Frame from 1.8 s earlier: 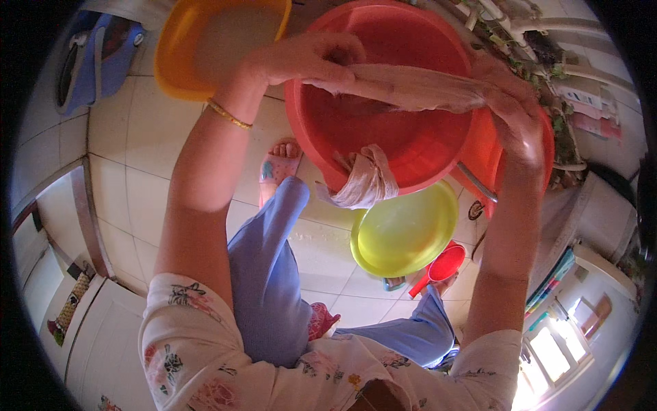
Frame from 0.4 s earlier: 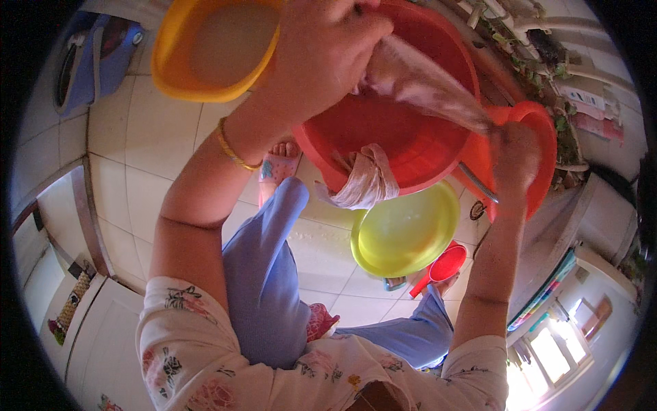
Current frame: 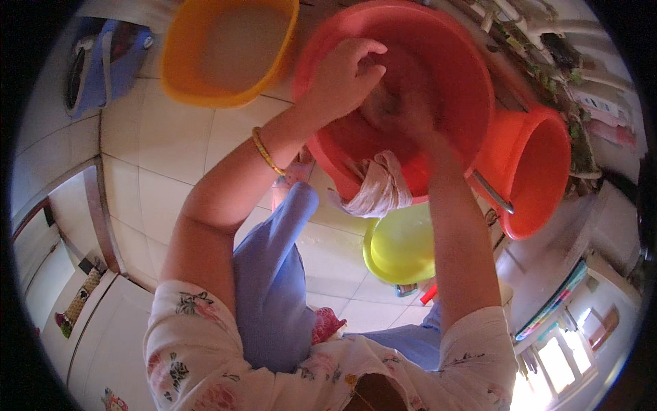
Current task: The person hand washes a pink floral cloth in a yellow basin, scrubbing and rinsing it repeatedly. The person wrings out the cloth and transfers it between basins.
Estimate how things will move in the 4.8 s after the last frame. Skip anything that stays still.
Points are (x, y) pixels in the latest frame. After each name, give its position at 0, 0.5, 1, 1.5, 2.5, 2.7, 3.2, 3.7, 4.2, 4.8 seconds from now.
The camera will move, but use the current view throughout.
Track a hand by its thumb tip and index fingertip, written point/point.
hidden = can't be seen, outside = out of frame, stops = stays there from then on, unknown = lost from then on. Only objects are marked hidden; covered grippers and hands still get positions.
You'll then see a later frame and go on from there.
small beige cloth: (384, 103) (406, 119) (401, 86) (428, 110) (393, 104) (400, 117) (413, 103) (408, 117) (405, 97) (407, 125)
left hand: (379, 72)/(382, 48) (367, 74)/(364, 80) (393, 64)/(403, 75) (446, 47)/(435, 63) (377, 70)/(365, 59) (368, 74)/(364, 72) (410, 67)/(419, 77) (419, 71)/(422, 85) (370, 64)/(359, 59) (388, 63)/(399, 68)
right hand: (397, 102)/(398, 92) (421, 135)/(412, 118) (371, 117)/(384, 107) (435, 106)/(425, 104) (397, 119)/(411, 106) (410, 113)/(420, 105) (392, 123)/(411, 101) (415, 92)/(410, 93) (398, 107)/(409, 99) (417, 140)/(431, 117)

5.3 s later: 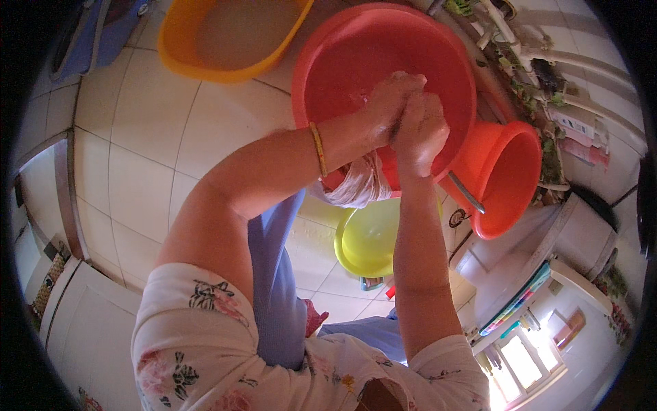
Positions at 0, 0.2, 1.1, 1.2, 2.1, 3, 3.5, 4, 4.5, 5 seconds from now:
small beige cloth: (400, 115) (414, 125) (419, 139) (421, 137) (420, 146) (405, 127) (416, 126) (433, 108) (446, 182) (369, 124)
left hand: (419, 74)/(417, 95) (420, 85)/(415, 103) (423, 89)/(428, 102) (425, 103)/(428, 127) (431, 119)/(452, 141) (405, 137)/(398, 135) (404, 122)/(427, 111) (432, 134)/(438, 141) (448, 193)/(450, 214) (385, 146)/(381, 132)
right hand: (414, 96)/(408, 103) (436, 102)/(426, 97) (436, 146)/(443, 128) (458, 135)/(462, 120) (456, 115)/(429, 105) (404, 92)/(415, 100) (439, 118)/(426, 106) (508, 127)/(486, 104) (499, 191)/(484, 169) (406, 98)/(400, 102)

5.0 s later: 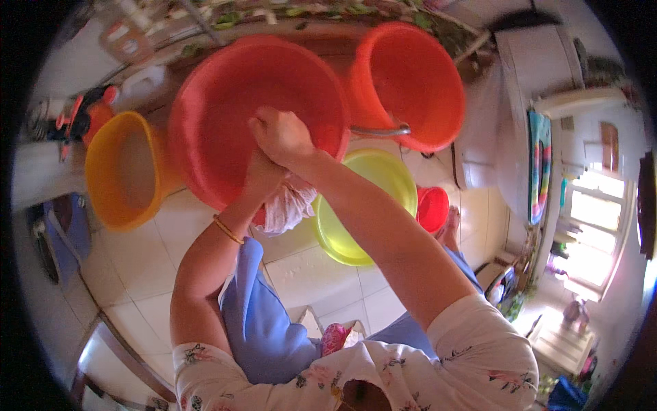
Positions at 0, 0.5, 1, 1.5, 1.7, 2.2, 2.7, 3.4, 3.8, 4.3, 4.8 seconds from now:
small beige cloth: (271, 152) (306, 189) (436, 222) (427, 210) (423, 210) stops
pink floral cloth: (337, 338) (337, 338) (337, 338) (337, 338) (337, 338) (308, 387) (371, 329) (404, 275) (362, 205) (346, 197) (342, 201)
left hand: (290, 158)/(280, 151) (317, 197)/(316, 163) (275, 180)/(278, 160) (356, 268)/(376, 237) (385, 349)/(402, 325) (350, 360)/(363, 335) (419, 351)/(442, 329) (461, 300)/(482, 264) (344, 221)/(348, 196) (339, 218)/(350, 193) (340, 212)/(332, 194)
right hand: (252, 122)/(257, 125) (347, 166)/(341, 168) (454, 222)/(442, 217) (454, 216)/(449, 211) (458, 212)/(452, 204) (368, 287)/(365, 270) (365, 362)/(349, 333) (449, 261)/(434, 241) (383, 215)/(396, 201) (351, 208)/(363, 188) (356, 202)/(363, 190)

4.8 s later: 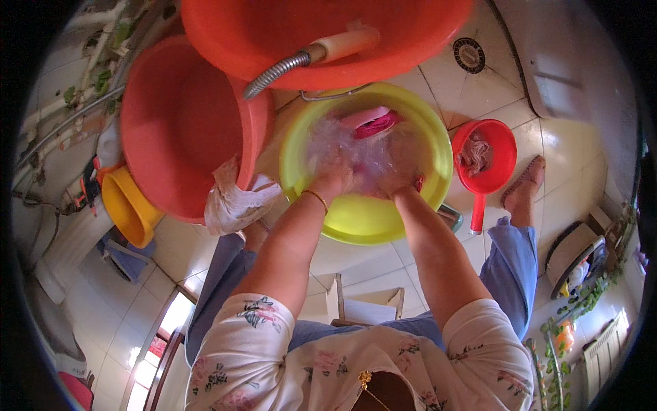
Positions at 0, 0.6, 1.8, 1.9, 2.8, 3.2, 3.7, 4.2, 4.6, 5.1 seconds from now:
pink floral cloth: (368, 149) (361, 166) (383, 192) (374, 194) (363, 205) (362, 215) (320, 252) (302, 253) (334, 293) (359, 277)
left hand: (362, 166)/(351, 143) (367, 172)/(367, 175) (255, 193)/(256, 188) (269, 201)/(269, 196) (288, 191)/(289, 187) (317, 184)/(318, 182) (238, 363)/(237, 344) (218, 396)/(194, 331) (273, 314)/(254, 280) (320, 270)/(311, 239)
right hand: (383, 150)/(392, 131) (397, 154)/(403, 141) (451, 177)/(440, 170) (439, 184)/(429, 181) (333, 263)/(333, 255) (325, 289)/(320, 279) (352, 234)/(351, 223) (359, 226)/(365, 212) (355, 274)/(360, 265) (369, 271)/(376, 266)

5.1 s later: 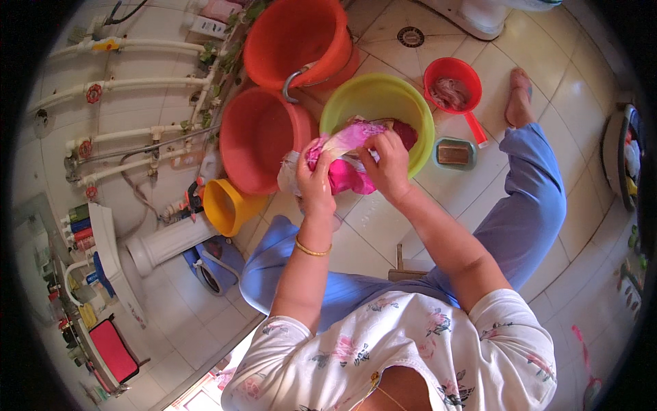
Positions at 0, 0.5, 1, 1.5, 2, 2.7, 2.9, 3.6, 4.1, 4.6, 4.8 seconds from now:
pink floral cloth: (351, 152) (352, 152) (352, 152) (327, 160) (289, 170) (275, 136) (290, 134) (229, 164) (238, 161) (216, 241) (132, 198)
left hand: (326, 151)/(321, 139) (315, 167)/(295, 151) (319, 173)/(298, 158) (279, 175)/(255, 168) (223, 198)/(187, 183) (187, 157)/(158, 144) (208, 164)/(194, 157) (158, 197)/(150, 184) (147, 173)/(144, 142) (96, 196)/(110, 114) (172, 202)/(116, 134)
right hand: (359, 151)/(363, 146) (332, 171)/(335, 170) (328, 175)/(333, 173) (341, 167)/(342, 167) (391, 154)/(393, 152) (382, 61)/(376, 49) (378, 44)/(376, 25) unknown

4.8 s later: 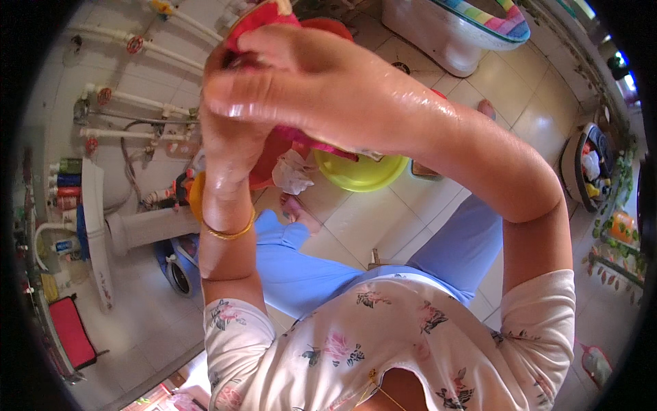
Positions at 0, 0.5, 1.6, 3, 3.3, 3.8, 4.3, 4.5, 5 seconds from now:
pink floral cloth: (282, 62) (301, 116) (307, 134) (370, 159) (371, 150) (370, 129) (367, 147) (372, 146) (375, 162)
left hand: (288, 85)/(247, 40) (175, 105)/(181, 100) (241, 120)/(236, 107) (372, 160)/(363, 148) (366, 139)/(365, 138) (364, 150)/(354, 137) (384, 173)/(383, 159) (387, 174)/(384, 164) (382, 173)/(375, 162)
right hand: (227, 101)/(249, 95) (409, 95)/(404, 71) (384, 151)/(379, 136) (378, 156)/(377, 145) (372, 140)/(376, 136) (385, 115)/(381, 109) (360, 129)/(371, 119) (369, 124)/(371, 120) (366, 158)/(368, 153)

